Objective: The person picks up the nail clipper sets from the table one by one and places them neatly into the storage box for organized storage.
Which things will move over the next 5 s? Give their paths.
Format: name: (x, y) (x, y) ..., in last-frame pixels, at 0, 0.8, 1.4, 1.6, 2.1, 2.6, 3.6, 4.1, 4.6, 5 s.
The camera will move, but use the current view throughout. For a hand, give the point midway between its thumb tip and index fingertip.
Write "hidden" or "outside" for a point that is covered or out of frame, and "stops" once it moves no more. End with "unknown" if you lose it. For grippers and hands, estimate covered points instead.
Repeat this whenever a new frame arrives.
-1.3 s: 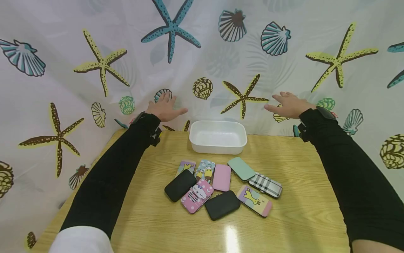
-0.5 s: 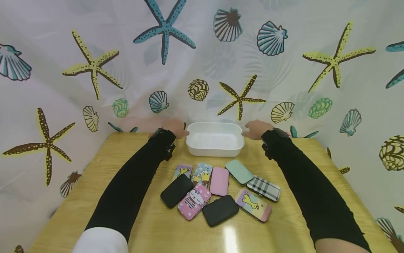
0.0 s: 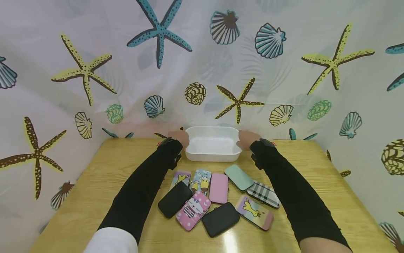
white plastic storage box: (213, 144) (213, 148) (213, 151) stops
right hand: (238, 138) (240, 142) (241, 143) (242, 145) (242, 145) (242, 146) (257, 188) (261, 186) (268, 193) (264, 192)

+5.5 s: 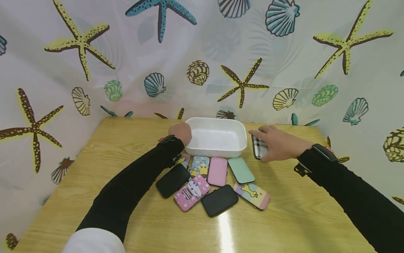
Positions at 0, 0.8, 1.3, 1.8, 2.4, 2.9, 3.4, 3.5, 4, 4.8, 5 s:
plaid nail clipper case: (259, 146) (229, 143) (229, 143) (232, 141) stops
mint green nail clipper case: (241, 171) (241, 171) (241, 171) (241, 171) (240, 170) (242, 169) (251, 167) (250, 167) (243, 167) (251, 154) (243, 143)
right hand: (253, 146) (226, 141) (226, 141) (234, 155) (238, 175) (242, 172) (257, 161) (257, 158) (241, 163) (248, 150) (239, 141)

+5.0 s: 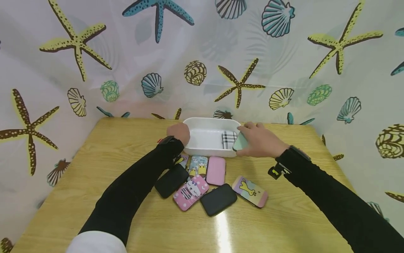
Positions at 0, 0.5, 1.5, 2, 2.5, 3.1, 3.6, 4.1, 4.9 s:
mint green nail clipper case: (241, 142) (216, 136) (211, 143) stops
right hand: (237, 140) (213, 136) (208, 144) (209, 144) (210, 144) (216, 140) (219, 141) (230, 149) (246, 190)

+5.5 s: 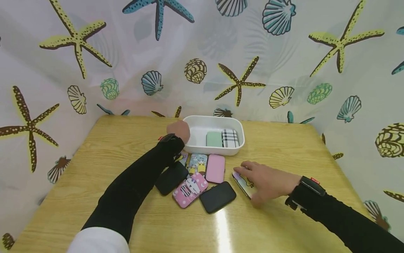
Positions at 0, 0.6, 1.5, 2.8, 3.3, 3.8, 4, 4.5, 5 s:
pastel giraffe nail clipper case: (245, 184) (217, 135) (196, 137) stops
right hand: (242, 179) (214, 135) (196, 138) (197, 138) (215, 130) (238, 130) (238, 130) (240, 138) (240, 137)

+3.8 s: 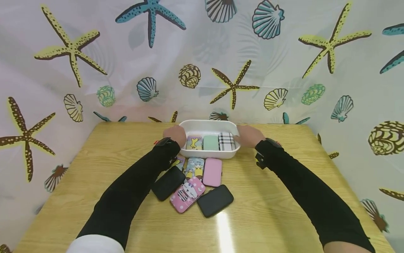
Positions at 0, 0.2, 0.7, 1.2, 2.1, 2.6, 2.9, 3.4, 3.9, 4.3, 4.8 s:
black nail clipper case: (169, 183) (169, 183) (169, 183) (169, 183) (173, 186) (175, 179) (180, 164) (203, 141) (221, 136) (224, 138) (228, 138)
left hand: (183, 135) (183, 137) (183, 136) (183, 141) (179, 184) (182, 179) (188, 164) (210, 140) (228, 133) (230, 136) (230, 138)
right hand: (234, 132) (234, 132) (236, 140) stops

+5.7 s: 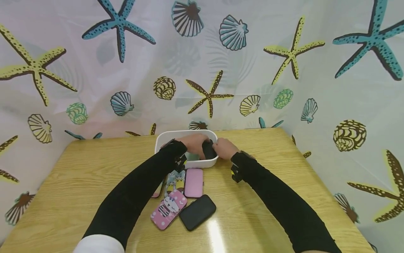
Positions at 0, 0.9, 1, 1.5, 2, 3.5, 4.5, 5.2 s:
pink cartoon nail clipper case: (169, 209) (169, 209) (169, 209) (169, 209) (169, 209) (183, 175) (191, 145) (188, 151)
left hand: (208, 150) (211, 152) (211, 153) (212, 149) (188, 197) (190, 171) (195, 145) (189, 152)

